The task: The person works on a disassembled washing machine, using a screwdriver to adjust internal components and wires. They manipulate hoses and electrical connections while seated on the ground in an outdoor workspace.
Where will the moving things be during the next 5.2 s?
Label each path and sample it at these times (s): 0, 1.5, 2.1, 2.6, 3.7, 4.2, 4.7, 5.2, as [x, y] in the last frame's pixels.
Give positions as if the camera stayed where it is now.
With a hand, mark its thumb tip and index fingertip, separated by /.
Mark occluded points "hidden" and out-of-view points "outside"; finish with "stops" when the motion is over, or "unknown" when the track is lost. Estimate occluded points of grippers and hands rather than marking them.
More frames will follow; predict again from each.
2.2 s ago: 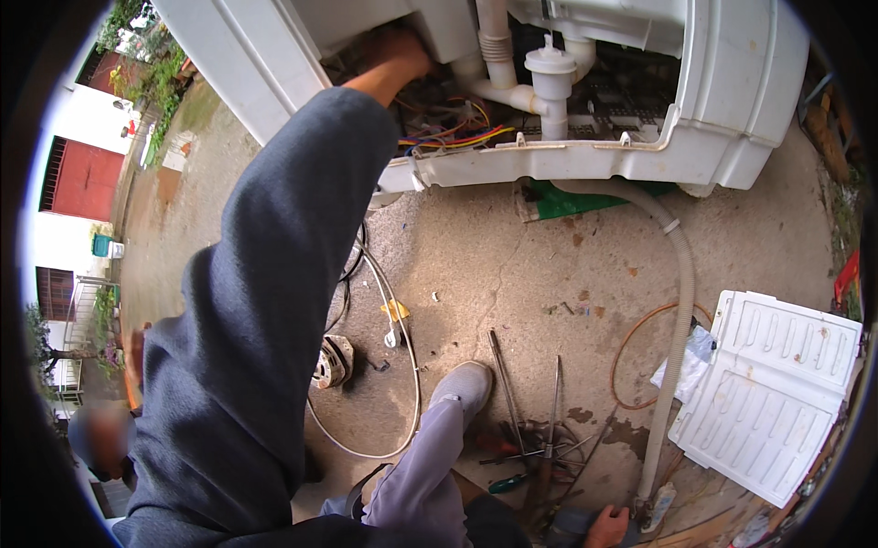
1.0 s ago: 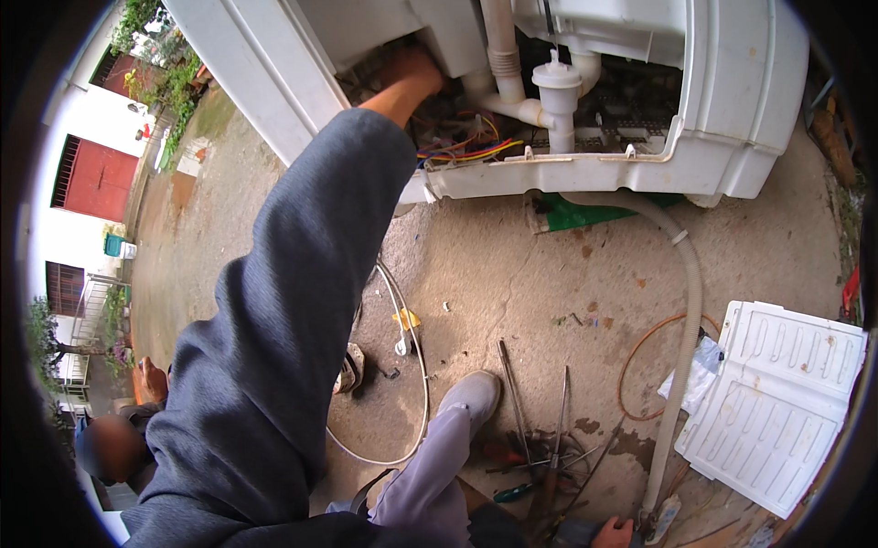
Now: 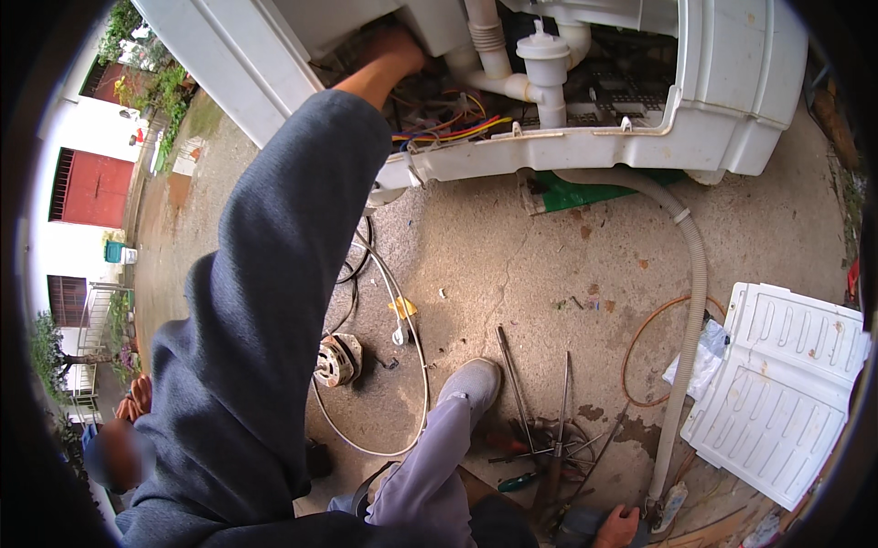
left hand: [436, 73]/[409, 41] [438, 69]/[405, 43] [435, 66]/[409, 42] [434, 66]/[408, 43] [417, 260]/[429, 236] [425, 415]/[453, 377] [409, 473]/[432, 434] [377, 432]/[401, 401]
right hand: [620, 504]/[626, 510] [619, 503]/[627, 507] [619, 504]/[631, 506] [619, 504]/[628, 507] [617, 487]/[619, 494] outside outside outside

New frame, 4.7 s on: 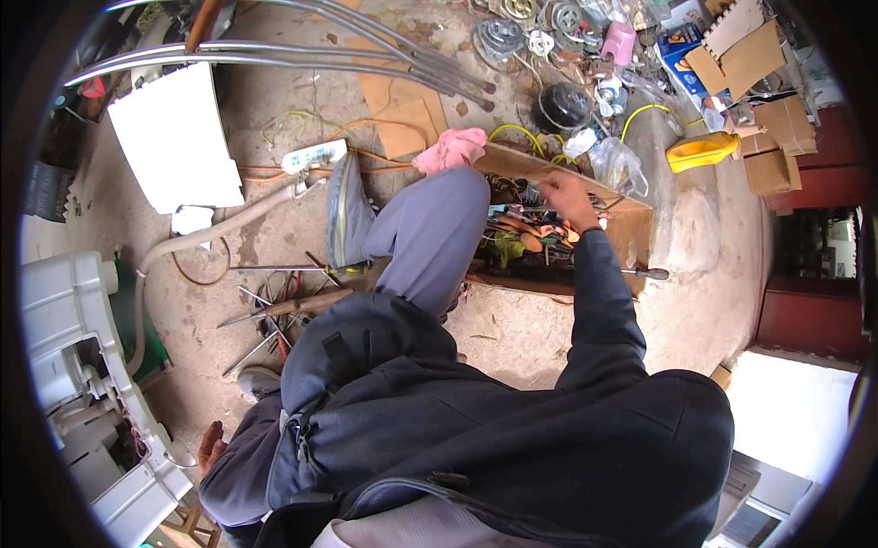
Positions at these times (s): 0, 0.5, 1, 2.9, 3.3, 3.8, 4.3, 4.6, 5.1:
long screwdriver with green handle: hidden hidden hidden [117, 444] [114, 443] [113, 444] [97, 438] [105, 429] [124, 460]
left hand: [218, 443]/[213, 428] [227, 458]/[223, 444] [227, 458]/[225, 444] unknown
right hand: [538, 184]/[540, 186] [547, 224]/[561, 224] [546, 222]/[567, 218] [117, 442]/[114, 447] [117, 444]/[113, 449] [113, 443]/[112, 448] [96, 441]/[93, 437] [101, 425]/[102, 420] [124, 454]/[125, 455]

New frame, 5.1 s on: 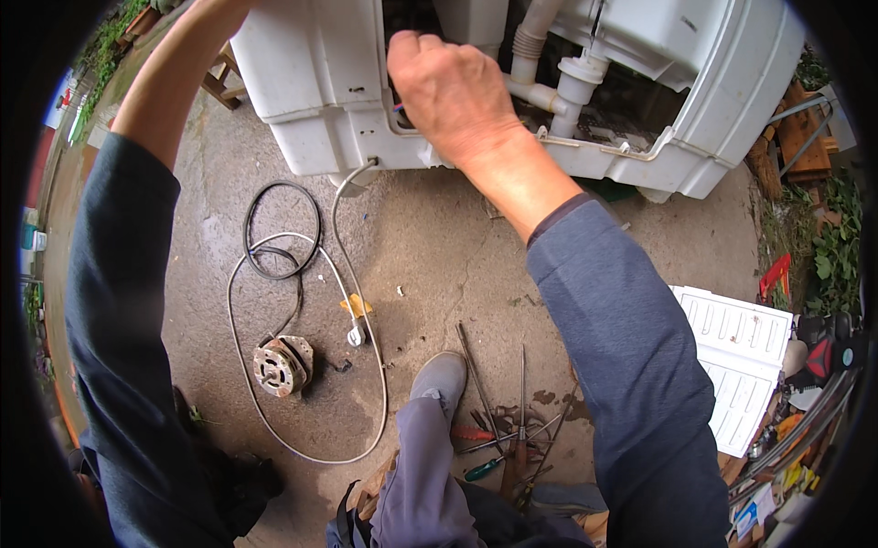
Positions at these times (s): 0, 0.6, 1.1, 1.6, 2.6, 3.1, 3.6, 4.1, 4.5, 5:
long screwdriver with green handle: [412, 44] [476, 0] [433, 27] hidden hidden outside [462, 5] [469, 12] [497, 99] [560, 466]
right hand: [426, 56]/[422, 58] [484, 3]/[503, 9] [447, 52]/[444, 53] outside/[461, 1] [486, 20]/[488, 20] [492, 6]/[494, 12] [428, 28]/[440, 31] [499, 28]/[492, 22] [524, 133]/[525, 146] [559, 486]/[566, 493]

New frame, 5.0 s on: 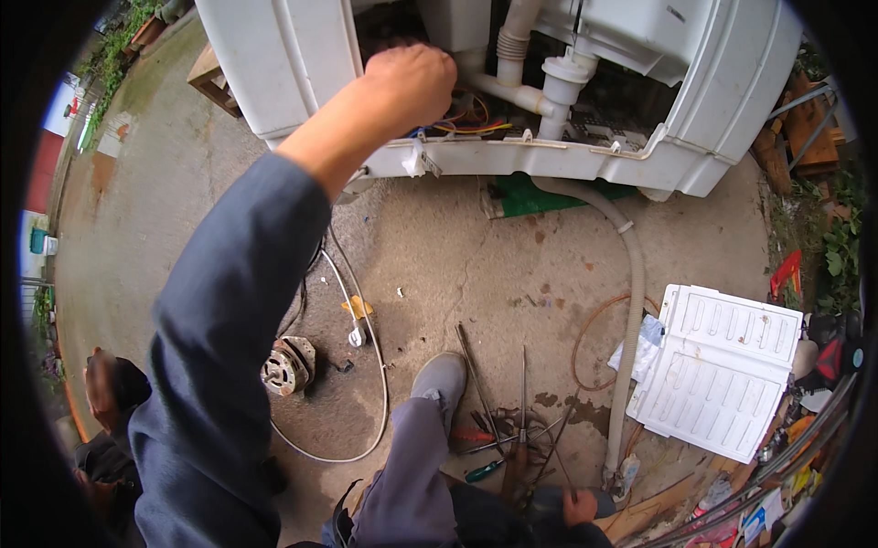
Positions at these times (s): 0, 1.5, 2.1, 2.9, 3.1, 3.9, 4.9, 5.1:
left hand: [425, 95]/[431, 69] [411, 50]/[399, 26] [406, 53]/[397, 26] [402, 53]/[396, 29] [400, 50]/[395, 28] [411, 57]/[396, 25] [409, 43]/[399, 21] [420, 44]/[415, 32]

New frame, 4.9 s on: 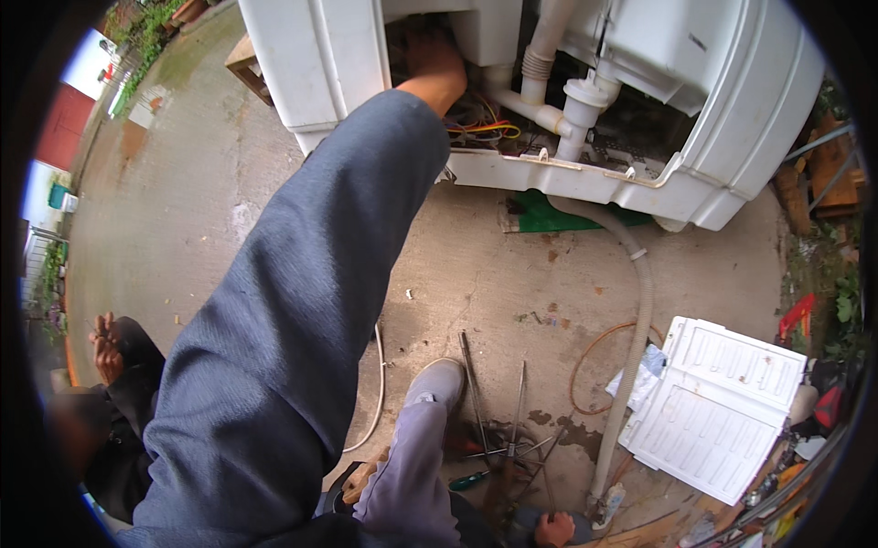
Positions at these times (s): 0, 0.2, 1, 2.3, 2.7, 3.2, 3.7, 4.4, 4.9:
long screwdriver with green handle: [547, 488] [554, 492] [529, 127] [474, 21] [458, 15] [464, 16] [448, 16] [445, 14] [462, 15]
left hand: [443, 53]/[435, 31] [452, 55]/[448, 43] outside outside outside outside outside outside outside
right hand: [542, 517]/[547, 516] [549, 513]/[556, 524] [552, 154]/[546, 129] [508, 35]/[508, 35] [492, 25]/[495, 18] [485, 30]/[488, 23] [468, 33]/[476, 28] [459, 36]/[469, 35] [455, 55]/[457, 33]

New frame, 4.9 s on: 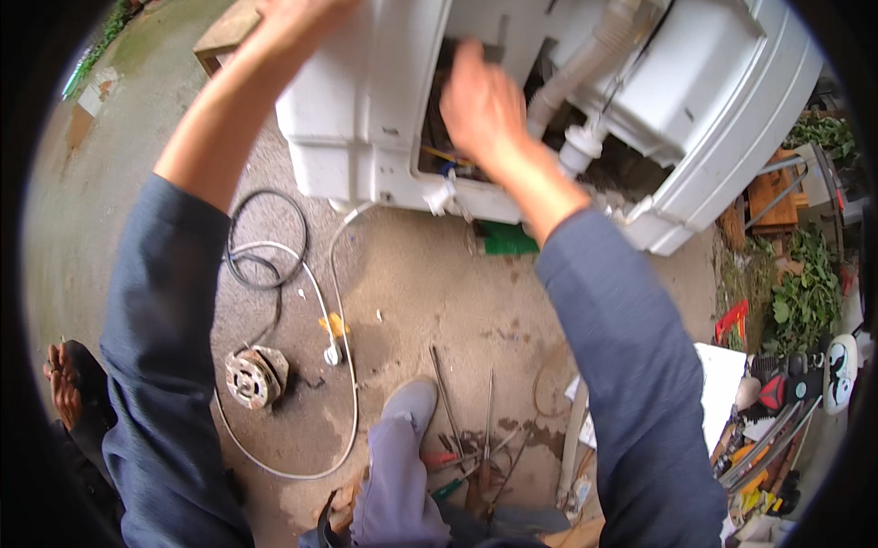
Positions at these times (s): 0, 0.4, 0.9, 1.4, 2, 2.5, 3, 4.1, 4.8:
long screwdriver with green handle: [482, 46] [494, 50] [469, 47] [469, 44] [469, 40] [518, 173] [546, 289] [507, 394] [507, 394]
right hand: [467, 84]/[472, 62] [482, 63]/[495, 60] [480, 66]/[493, 61] [455, 63]/[468, 57] [475, 39]/[483, 53] [486, 38]/[491, 47] [532, 367]/[528, 347] [572, 376]/[594, 360] [573, 377]/[594, 360]

